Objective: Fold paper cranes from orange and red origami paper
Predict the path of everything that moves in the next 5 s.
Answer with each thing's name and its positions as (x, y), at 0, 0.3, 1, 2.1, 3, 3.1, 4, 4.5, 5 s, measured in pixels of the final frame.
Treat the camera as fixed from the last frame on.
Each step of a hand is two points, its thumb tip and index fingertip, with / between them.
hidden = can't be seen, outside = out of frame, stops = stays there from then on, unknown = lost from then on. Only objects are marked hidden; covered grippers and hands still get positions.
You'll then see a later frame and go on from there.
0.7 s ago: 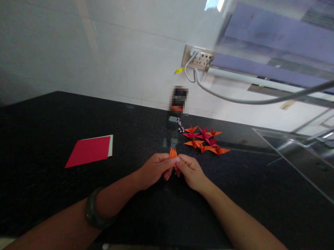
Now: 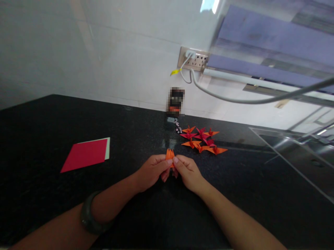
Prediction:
orange paper crane: (170, 155) (170, 155) (172, 159) (175, 160) (171, 160) stops
left hand: (174, 160)/(169, 174) (174, 160)/(169, 174) (175, 165)/(172, 176) (175, 162)/(177, 170) (173, 156)/(173, 167) stops
right hand: (174, 158)/(175, 172) (174, 158)/(175, 172) (173, 157)/(174, 167) (180, 150)/(176, 161) (173, 158)/(174, 158) (172, 160)/(173, 158) (171, 161)/(170, 155) (171, 162)/(170, 157) (172, 158)/(174, 158)

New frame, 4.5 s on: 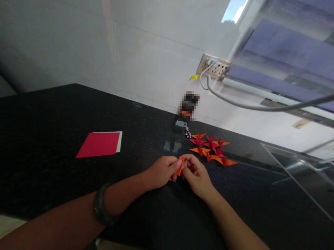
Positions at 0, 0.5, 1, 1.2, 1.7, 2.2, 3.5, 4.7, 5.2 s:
left hand: (184, 162)/(180, 172) (184, 161)/(181, 171) (184, 159)/(182, 165) (184, 159)/(182, 165) (185, 161)/(183, 168) (186, 162)/(183, 171) (184, 161)/(184, 160) (183, 160)/(184, 159) (184, 157)/(184, 155)
right hand: (180, 166)/(180, 160) (182, 162)/(183, 162) (184, 161)/(182, 163) (182, 163)/(182, 162) (182, 165)/(183, 166) (182, 168)/(184, 167) (185, 160)/(184, 165) (181, 164)/(180, 165) (184, 161)/(183, 166)

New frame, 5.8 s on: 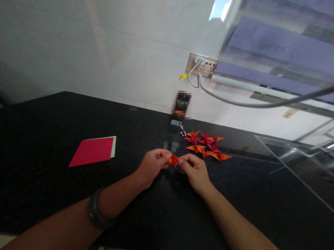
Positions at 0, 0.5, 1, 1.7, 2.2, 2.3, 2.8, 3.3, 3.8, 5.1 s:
orange paper crane: (174, 160) (175, 163) (173, 162) (173, 163) (173, 163) (173, 163) (175, 159) (173, 150) stops
left hand: (173, 155)/(172, 155) (173, 158)/(173, 156) (171, 155)/(171, 154) (172, 155)/(172, 154) (174, 158)/(174, 157) (174, 158)/(174, 157) (170, 151)/(170, 152) (170, 151)/(170, 153) (170, 152)/(170, 156) (133, 160)/(131, 151)
right hand: (179, 159)/(179, 164) (179, 160)/(180, 165) (178, 160)/(179, 167) (179, 160)/(179, 166) (179, 161)/(179, 166) (179, 161)/(178, 166) (181, 156)/(180, 162) (184, 154)/(182, 156) (171, 171)/(168, 174) (178, 159)/(180, 168)

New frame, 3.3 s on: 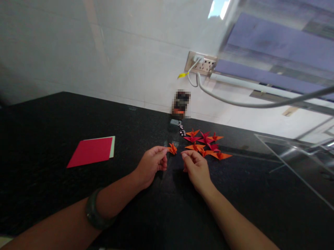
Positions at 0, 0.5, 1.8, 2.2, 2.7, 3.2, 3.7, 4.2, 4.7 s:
stack of red and pale green paper: (113, 147) (113, 147) (113, 147) (113, 147) (113, 147) (111, 145) (105, 153) stops
left hand: (169, 150)/(170, 152) (169, 152)/(169, 155) (132, 160)/(130, 151) (106, 158)/(102, 156) (105, 152)/(103, 158) (103, 156)/(109, 154) (105, 152)/(102, 154) (102, 157)/(102, 155) (104, 155)/(100, 154)
right hand: (183, 153)/(181, 155) (170, 170)/(168, 173) (177, 159)/(180, 167) (176, 160)/(177, 166) (177, 160)/(176, 166) (176, 160)/(177, 167) stops

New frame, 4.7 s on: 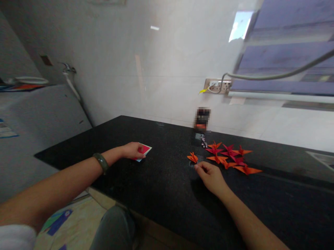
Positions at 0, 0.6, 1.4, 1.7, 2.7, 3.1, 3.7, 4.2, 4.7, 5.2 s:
orange paper crane: (193, 158) (193, 158) (193, 158) (193, 158) (193, 158) (193, 158) (193, 158) (205, 151) stops
red origami paper sheet: (143, 149) (142, 151) (143, 152) (144, 153) (135, 149) (135, 147) (133, 145) (133, 149) (144, 145) (191, 146)
stack of red and pale green paper: (145, 154) (145, 154) (146, 155) (146, 155) (138, 150) stops
left hand: (144, 156)/(141, 155) (140, 154)/(139, 155) (139, 159)/(138, 157) (139, 159)/(138, 157) (135, 153)/(133, 155) (136, 157)/(132, 155) (141, 159)/(133, 155) (138, 155)/(132, 156) (148, 146)/(146, 149) (196, 161)/(193, 162)
right hand: (196, 166)/(197, 173) (196, 166)/(197, 174) (195, 166)/(197, 173) (196, 166)/(197, 172) (195, 167)/(196, 173) (200, 163)/(201, 171) (202, 163)/(202, 169) (198, 161)/(202, 156) (197, 161)/(197, 158) (196, 153)/(195, 155)

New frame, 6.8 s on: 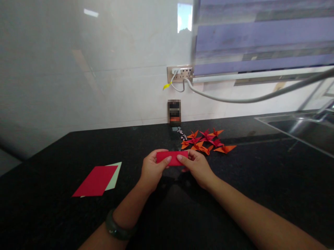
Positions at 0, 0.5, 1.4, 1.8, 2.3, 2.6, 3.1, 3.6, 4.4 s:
red origami paper sheet: (173, 158) (173, 160) (172, 160) (173, 160) (177, 169) (178, 164) (174, 160) (178, 161) (178, 159)
left hand: (173, 157)/(168, 151) (171, 157)/(167, 154) (172, 157)/(165, 155) (172, 157)/(165, 155) (176, 164)/(177, 170) (176, 163)/(176, 170) (174, 158)/(175, 164) (177, 162)/(174, 155) (167, 157)/(168, 153)
right hand: (178, 156)/(179, 156) (179, 156)/(178, 158) (178, 156)/(178, 158) (180, 155)/(179, 158) (182, 159)/(181, 163) (179, 156)/(180, 155) (178, 159)/(181, 163) (183, 155)/(184, 159) (185, 156)/(185, 159)

